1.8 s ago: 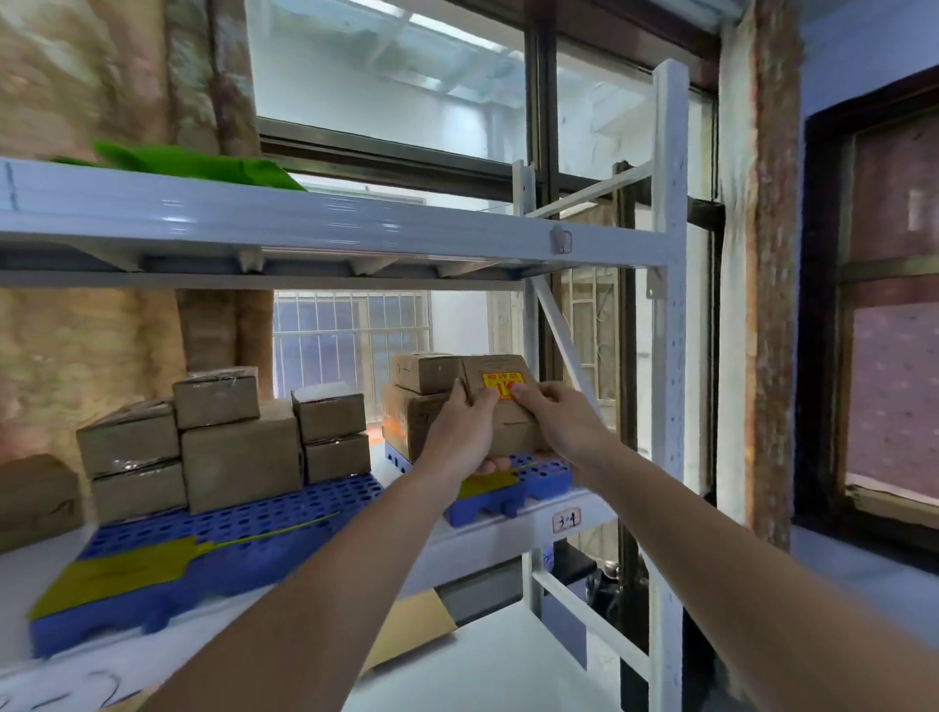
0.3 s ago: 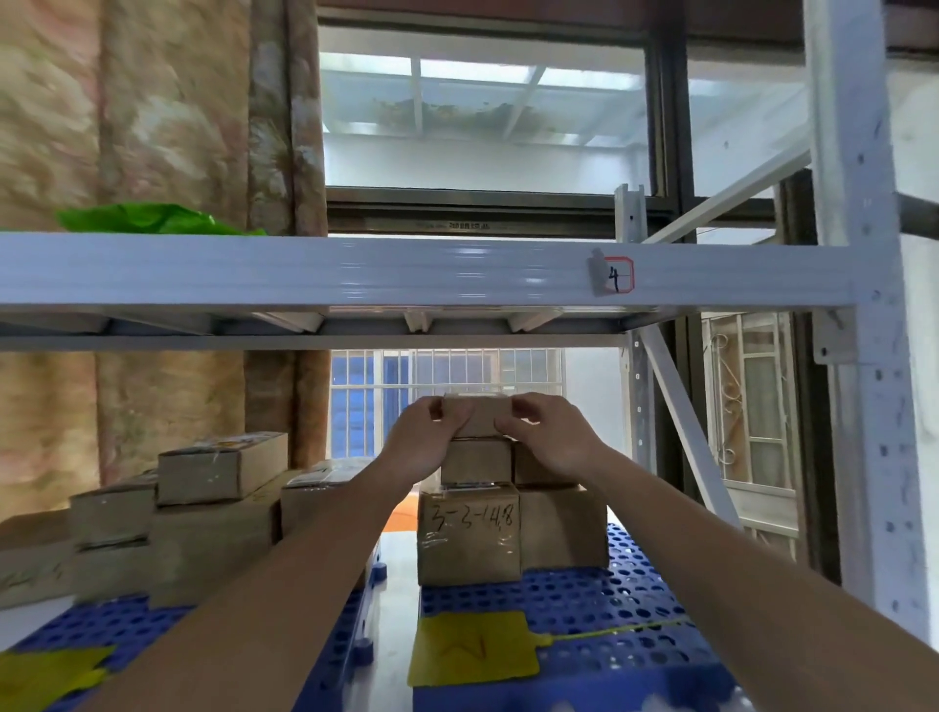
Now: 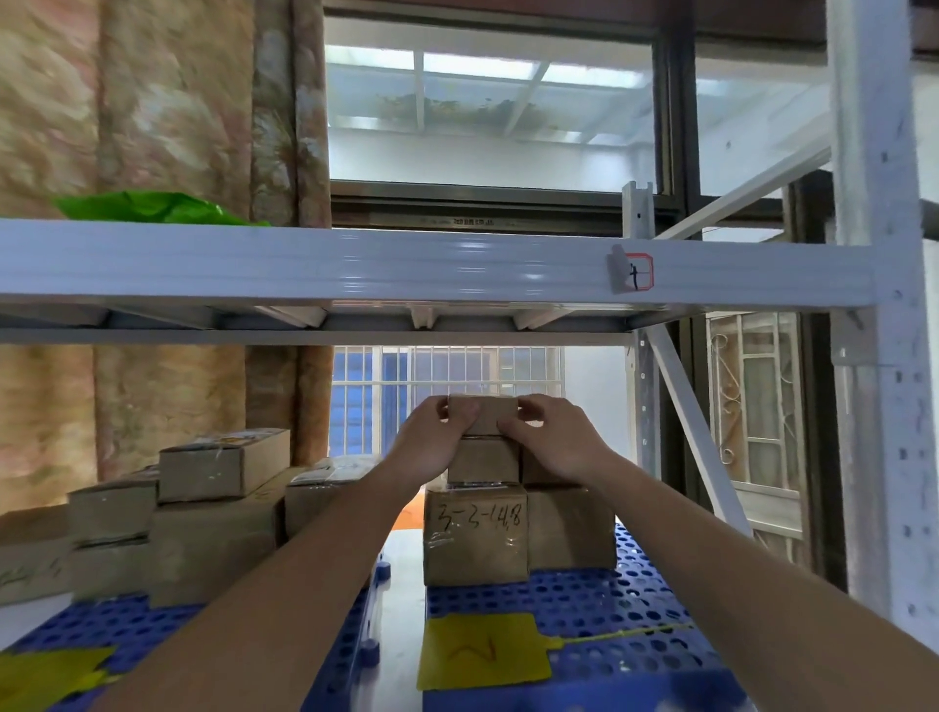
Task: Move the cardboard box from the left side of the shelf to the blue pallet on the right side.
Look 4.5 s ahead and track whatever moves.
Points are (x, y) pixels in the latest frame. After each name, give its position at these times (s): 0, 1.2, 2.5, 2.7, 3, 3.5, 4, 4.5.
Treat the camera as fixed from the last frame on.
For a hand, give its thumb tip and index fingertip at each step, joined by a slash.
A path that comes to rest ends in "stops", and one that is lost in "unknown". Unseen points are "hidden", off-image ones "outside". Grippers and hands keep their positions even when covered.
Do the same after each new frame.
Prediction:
flat cardboard box marked 4-3-1004: (34, 553) (34, 553) (34, 553) (34, 553) (34, 553) (28, 553) outside outside
left hand: (475, 398)/(466, 403) (420, 681)/(374, 622) outside outside outside outside outside outside
right hand: (499, 416)/(508, 404) (471, 687)/(511, 578) outside outside outside outside/(56, 545) outside/(5, 546) outside

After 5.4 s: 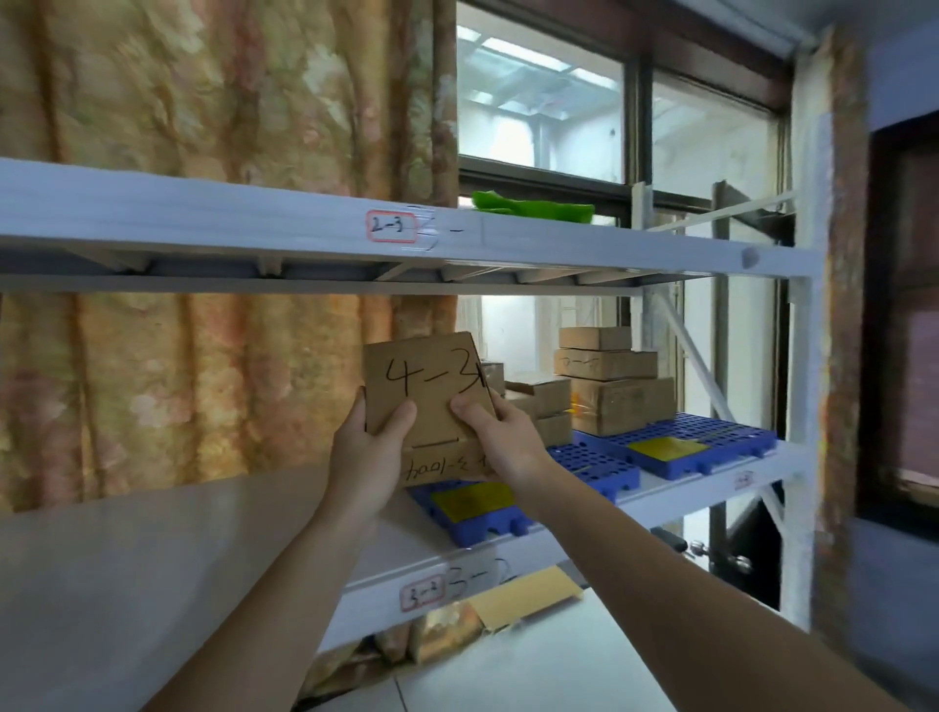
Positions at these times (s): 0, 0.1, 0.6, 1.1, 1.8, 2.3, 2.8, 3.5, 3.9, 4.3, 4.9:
flat cardboard box marked 4-3-1004: (430, 407) (478, 410) (672, 439) (643, 399) (574, 341) (544, 355) (534, 363) stops
left hand: (406, 400)/(401, 378) (453, 402)/(444, 379) (658, 425)/(627, 404) (637, 399)/(596, 388) (598, 328)/(528, 317) (543, 340)/(512, 335) (539, 350)/(503, 345) (562, 353)/(531, 333) (625, 373)/(590, 373) (675, 391)/(635, 393) (617, 332)/(577, 342)
right hand: (454, 395)/(457, 391) (504, 402)/(502, 397) (715, 430)/(692, 429) (691, 389)/(674, 391) (614, 313)/(580, 324) (578, 328)/(562, 334) (569, 339)/(548, 343) (582, 349)/(584, 325) (640, 368)/(627, 345) (708, 385)/(683, 362) (681, 350)/(661, 356)

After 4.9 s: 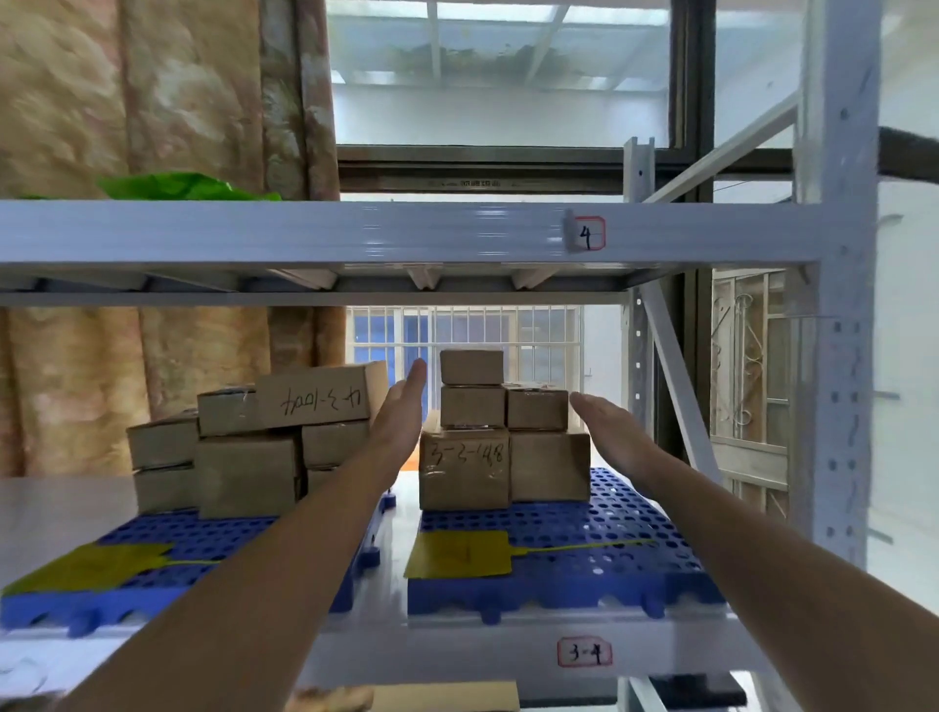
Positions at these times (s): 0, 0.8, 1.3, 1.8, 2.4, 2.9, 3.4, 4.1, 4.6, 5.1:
left hand: (421, 358)/(410, 368) (445, 365)/(450, 374) (449, 366)/(443, 378) (438, 381)/(440, 402) (442, 384)/(447, 405) (442, 379)/(442, 398) (445, 382)/(449, 404) (446, 385)/(445, 403) (467, 444)/(451, 440) (305, 520)/(287, 531)
right hand: (574, 390)/(572, 396) (555, 367)/(537, 385) (557, 371)/(535, 400) (572, 376)/(554, 398) (577, 384)/(556, 405) (581, 382)/(564, 407) (579, 385)/(556, 412) (588, 389)/(579, 411) (563, 436)/(586, 428) (409, 518)/(458, 495)

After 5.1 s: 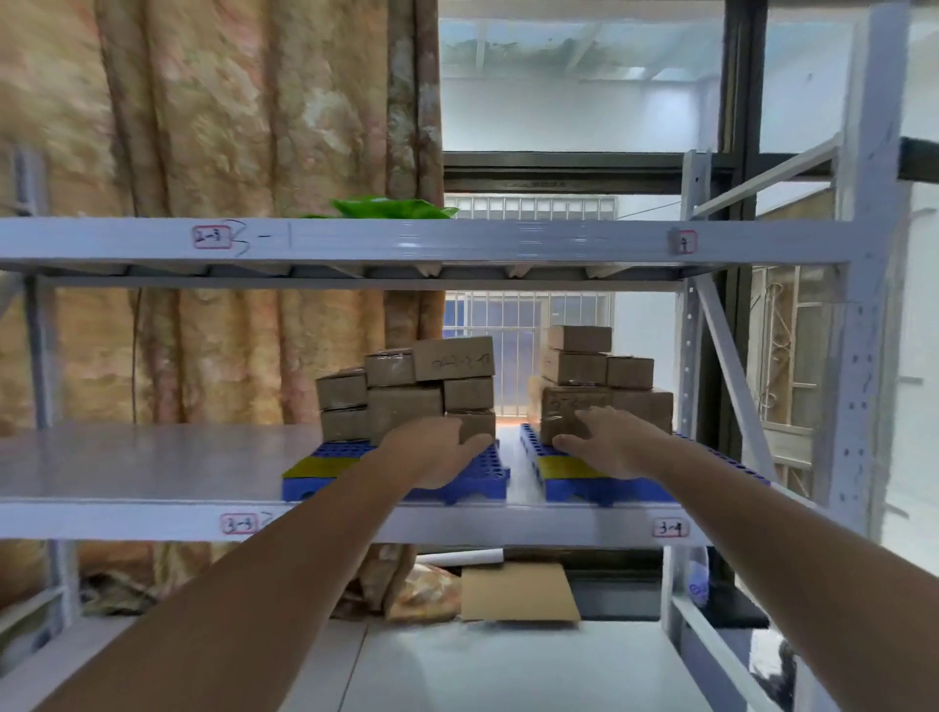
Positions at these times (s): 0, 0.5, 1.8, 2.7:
left hand: (487, 433)/(461, 446) (375, 436)/(355, 450) (332, 359)/(365, 379) (329, 357)/(357, 377)
right hand: (554, 435)/(575, 427) (451, 416)/(473, 407) (499, 340)/(470, 358) (493, 334)/(482, 354)

